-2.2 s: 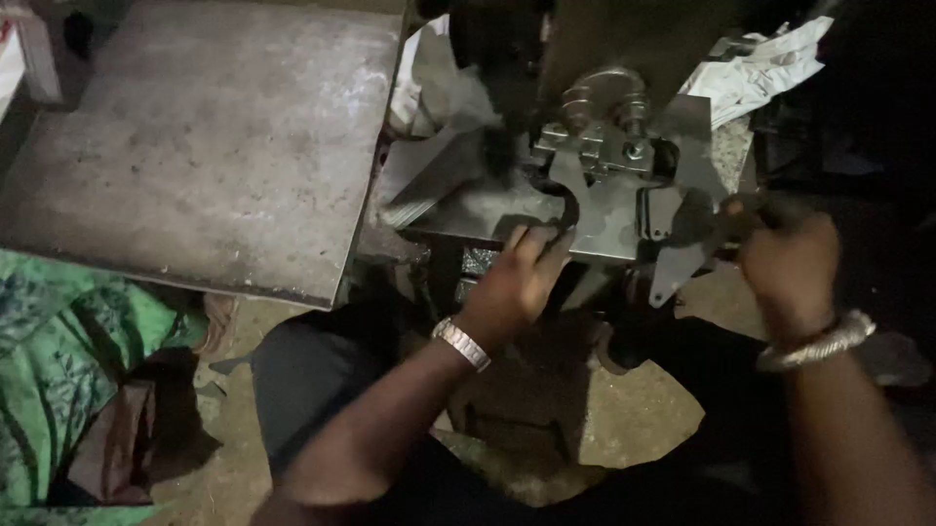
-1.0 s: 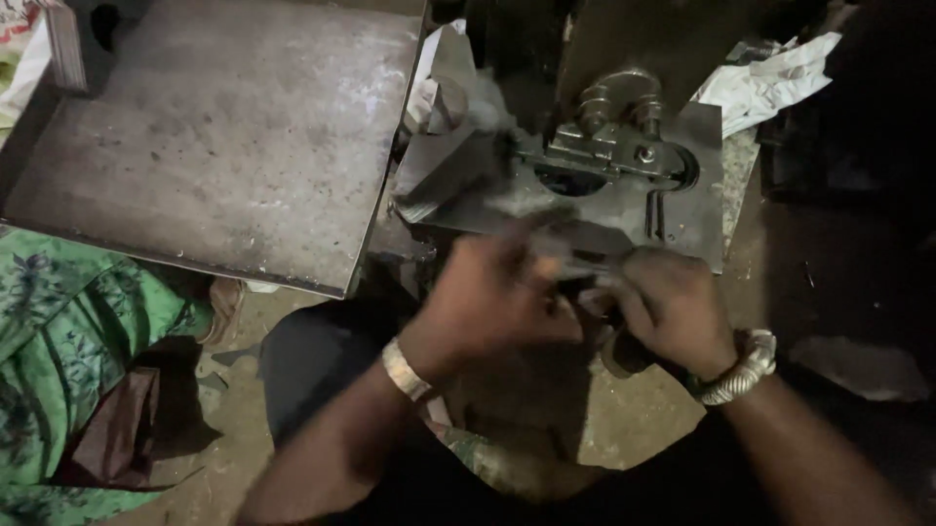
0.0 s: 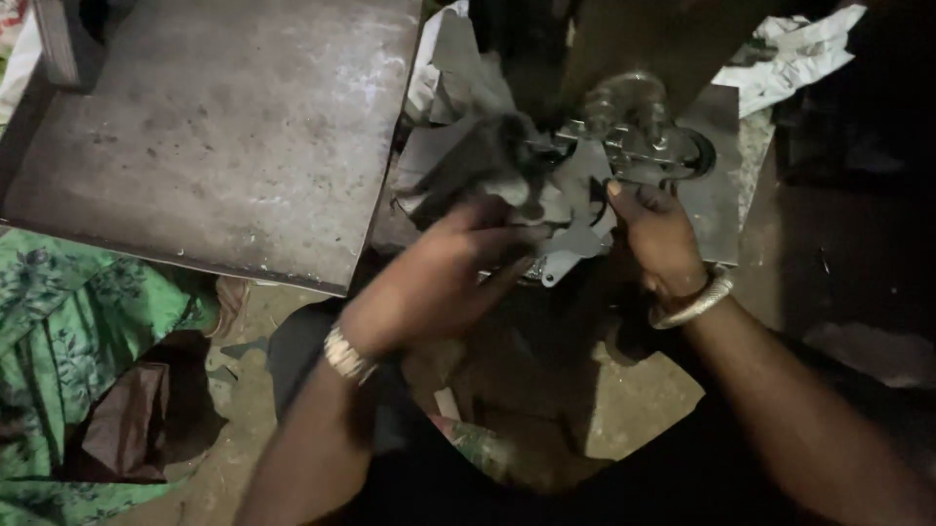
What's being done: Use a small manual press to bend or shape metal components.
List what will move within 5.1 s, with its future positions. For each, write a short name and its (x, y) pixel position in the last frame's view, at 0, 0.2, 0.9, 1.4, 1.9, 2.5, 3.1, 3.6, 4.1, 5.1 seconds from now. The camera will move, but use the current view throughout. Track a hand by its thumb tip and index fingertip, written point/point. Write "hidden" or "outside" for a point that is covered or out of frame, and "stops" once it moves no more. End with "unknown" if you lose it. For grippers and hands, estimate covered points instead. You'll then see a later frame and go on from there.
flat notched metal plate: (604, 222) (641, 262) (715, 174) (721, 164) (721, 164) (721, 164) hidden hidden hidden hidden
flat notched metal plate: (573, 187) (599, 220) (601, 203) (600, 209) (612, 225) (609, 219) (740, 208) hidden hidden (720, 153)
flat notched metal plate: hidden hidden (482, 108) (482, 108) (482, 108) (523, 172) (608, 204) (619, 196) (625, 202) (602, 210)
left hand: (523, 271)/(540, 230) (554, 272)/(569, 226) (577, 266)/(579, 227) (589, 282)/(591, 249) (466, 166)/(455, 110) (485, 214)/(487, 189) (583, 265)/(592, 228) (583, 276)/(604, 239) (618, 268)/(622, 211) (451, 176)/(459, 123)
right hand: (614, 187)/(608, 210) (662, 235)/(655, 227) (718, 154)/(735, 147) (605, 260)/(599, 221) (619, 204)/(621, 227) (606, 187)/(602, 219) (763, 193)/(758, 192) (660, 175)/(663, 161) (647, 261)/(641, 230) (603, 178)/(594, 206)

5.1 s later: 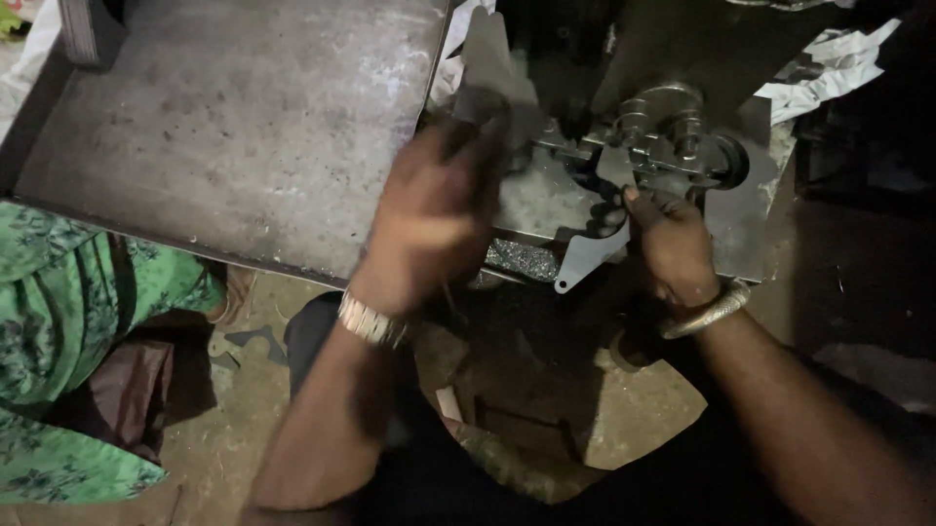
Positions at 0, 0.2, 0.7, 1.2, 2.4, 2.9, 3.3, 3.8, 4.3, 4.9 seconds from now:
flat notched metal plate: (629, 222) (633, 232) (766, 200) hidden (753, 173) (753, 173) hidden hidden hidden hidden
flat notched metal plate: (515, 110) (598, 208) (630, 202) (630, 204) (631, 226) (640, 245) (743, 235) (740, 180) (754, 175) (754, 175)
flat notched metal plate: hidden hidden (504, 105) (504, 105) (504, 105) (556, 167) (622, 211) (626, 212) (622, 244) (625, 228)
left hand: (478, 182)/(489, 129) (556, 269)/(567, 232) (599, 267)/(610, 226) (598, 267)/(603, 226) (475, 165)/(481, 114) (518, 266)/(540, 194) (586, 272)/(600, 240) (593, 272)/(601, 231) (608, 306)/(613, 267) (475, 168)/(477, 119)
right hand: (631, 189)/(619, 217) (644, 195)/(630, 218) (779, 183)/(781, 185) (758, 172)/(786, 157) (633, 193)/(628, 226) (653, 218)/(642, 245) (765, 218)/(756, 221) (754, 166)/(773, 156) (624, 297)/(613, 265) (631, 184)/(616, 207)

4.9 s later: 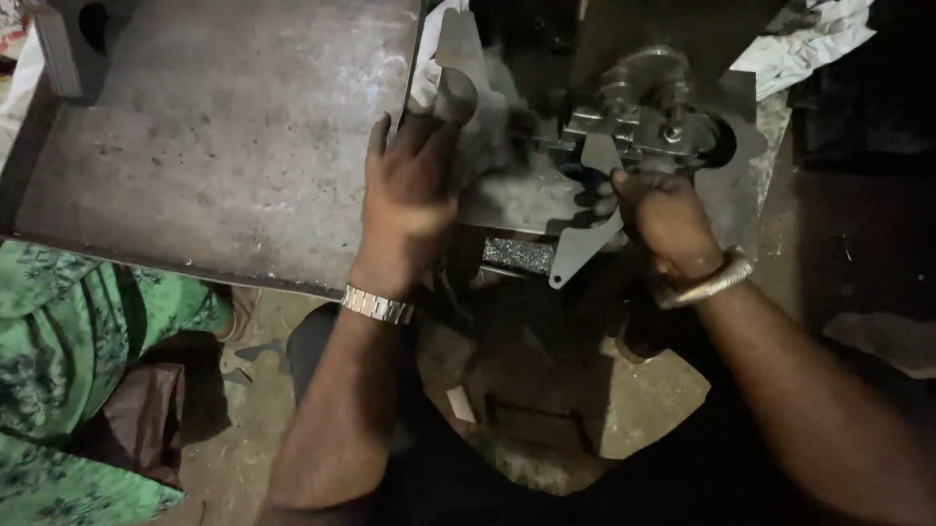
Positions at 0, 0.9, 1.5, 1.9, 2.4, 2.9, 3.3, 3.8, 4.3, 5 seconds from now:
flat notched metal plate: (617, 216) (742, 223) (743, 180) (743, 150) (743, 150) (743, 150) (743, 150) hidden hidden hidden
flat notched metal plate: (487, 105) (614, 199) (618, 196) (620, 216) (614, 226) (617, 215) (659, 251) (740, 151) (748, 151) (748, 151)
flat notched metal plate: hidden (482, 113) (482, 113) (482, 113) (482, 113) (494, 134) (616, 210) (610, 200) (614, 202) (617, 220)
left hand: (460, 169)/(457, 120) (587, 259)/(594, 222) (591, 259)/(596, 221) (599, 277)/(606, 236) (453, 169)/(453, 123) (460, 218)/(439, 132) (568, 273)/(595, 235) (587, 260)/(592, 223) (594, 260)/(599, 226) (452, 191)/(446, 115)
right hand: (619, 172)/(607, 196) (762, 204)/(758, 206) (742, 156)/(754, 146) (613, 256)/(606, 210) (622, 191)/(612, 215) (619, 179)/(609, 211) (667, 227)/(660, 239) (755, 134)/(766, 133) (634, 246)/(631, 199) (619, 189)/(611, 218)

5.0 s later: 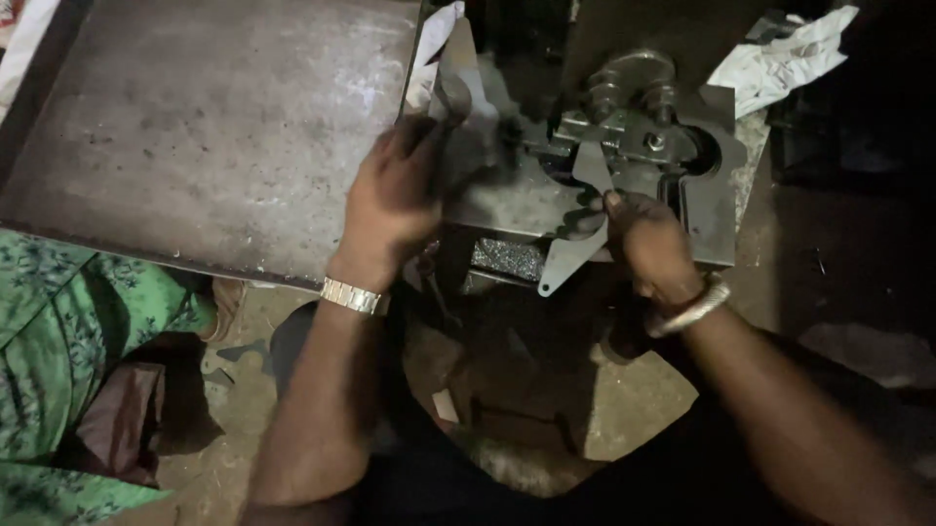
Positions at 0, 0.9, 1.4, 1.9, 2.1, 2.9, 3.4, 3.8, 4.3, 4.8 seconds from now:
flat notched metal plate: (607, 224) (631, 257) (721, 177) (726, 166) (728, 161) (728, 161) (728, 161) (728, 161) hidden hidden
flat notched metal plate: (480, 111) (598, 207) (598, 195) (597, 197) (608, 208) (606, 221) (605, 215) (614, 222) (747, 190) (740, 176)
flat notched metal plate: hidden (483, 118) (483, 118) (483, 118) (483, 118) (483, 118) (528, 155) (593, 213) (603, 204) (605, 205)
left hand: (449, 188)/(446, 113) (540, 265)/(572, 238) (572, 257)/(581, 223) (577, 266)/(589, 225) (582, 275)/(597, 234) (441, 167)/(449, 124) (497, 214)/(509, 172) (549, 273)/(573, 236) (578, 265)/(588, 230) (578, 269)/(590, 229)
right hand: (609, 194)/(601, 223) (658, 225)/(646, 231) (782, 164)/(777, 158) (697, 213)/(704, 201) (614, 261)/(605, 211) (608, 190)/(594, 209) (607, 188)/(593, 209) (617, 203)/(610, 218) (768, 172)/(771, 167) (727, 176)/(739, 169)

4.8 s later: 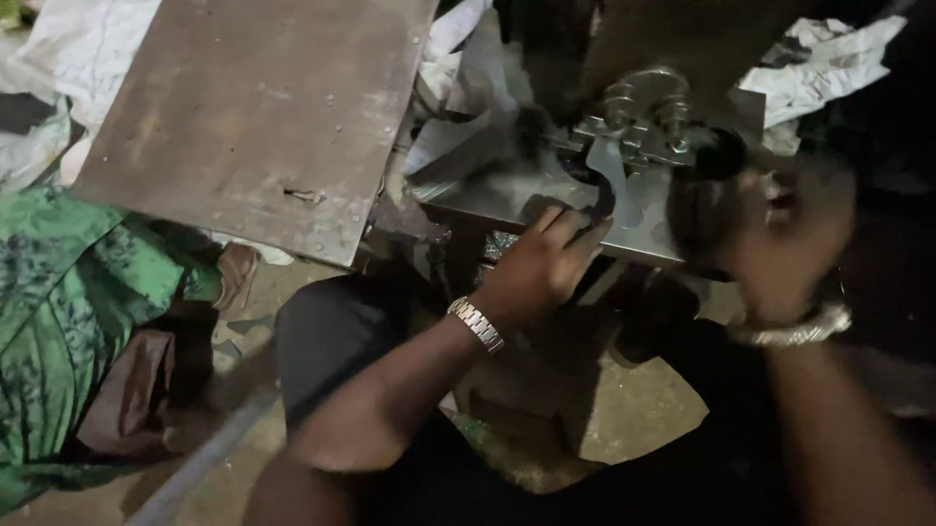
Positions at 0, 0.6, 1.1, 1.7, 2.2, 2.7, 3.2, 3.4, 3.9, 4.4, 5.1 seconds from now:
flat notched metal plate: (762, 174) (754, 153) (754, 153) (754, 153) hidden hidden hidden hidden hidden hidden hidden
flat notched metal plate: (620, 197) (593, 250) (617, 211) (622, 217) (780, 192) (757, 171) (757, 157) (757, 157) (757, 157) (757, 157) hidden
flat notched metal plate: (500, 110) (500, 110) (500, 110) (508, 98) (627, 209) (617, 192) (618, 197) (618, 198) (620, 224) (619, 214) (756, 201)
flat notched metal plate: hidden hidden hidden hidden (499, 106) (499, 106) (499, 106) (499, 106) (499, 106) (527, 128) (609, 191)
left hand: (588, 261)/(603, 221) (560, 247)/(546, 168) (465, 159)/(467, 110) (487, 166)/(492, 118) (590, 275)/(603, 245) (591, 253)/(598, 216) (595, 253)/(605, 216) (603, 260)/(607, 218) (471, 166)/(467, 115) (501, 194)/(518, 154) (579, 252)/(594, 219)
right hand: (749, 173)/(762, 167) (629, 282)/(625, 264) (624, 173)/(607, 202) (637, 190)/(620, 205) (803, 179)/(804, 175) (781, 142)/(782, 137) (683, 206)/(683, 184) (615, 257)/(610, 208) (627, 187)/(614, 211) (620, 178)/(604, 199) (801, 190)/(811, 201)

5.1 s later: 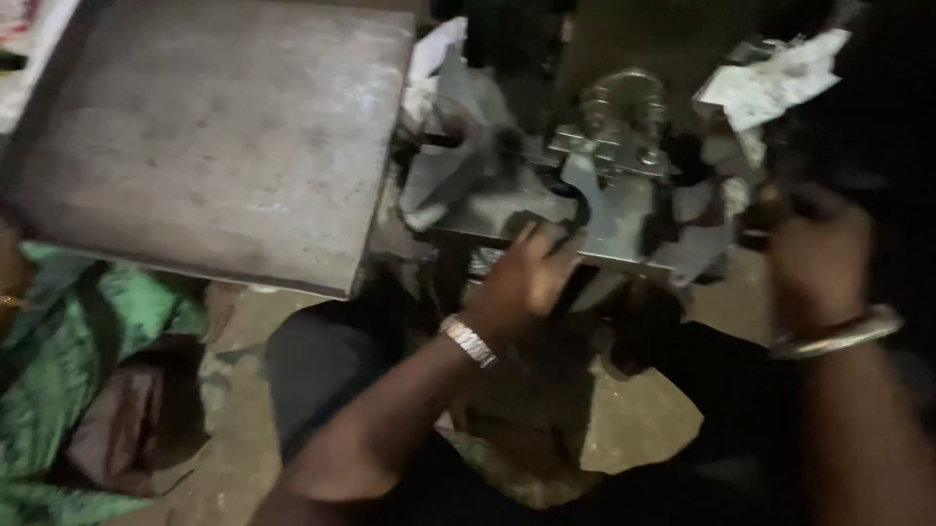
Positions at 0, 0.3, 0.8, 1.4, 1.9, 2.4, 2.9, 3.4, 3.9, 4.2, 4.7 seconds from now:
flat notched metal plate: (734, 212) (733, 197) (730, 170) (730, 170) (730, 170) (730, 170) hidden hidden hidden hidden hidden
flat notched metal plate: (595, 207) (592, 208) (595, 202) (611, 244) (605, 228) (624, 258) (754, 226) (717, 179) (727, 170) stops
flat notched metal plate: (480, 131) (480, 131) (480, 131) (480, 131) (480, 131) (495, 126) (598, 211) (600, 209) (599, 209) (587, 272) (600, 230)
left hand: (570, 267)/(583, 234) (560, 268)/(580, 231) (582, 272)/(591, 234) (456, 180)/(462, 137) (458, 182)/(462, 126) (453, 213)/(456, 143) (567, 262)/(584, 232) (572, 268)/(587, 231) (583, 273)/(593, 238) (579, 291)/(578, 236) (458, 186)/(462, 137)

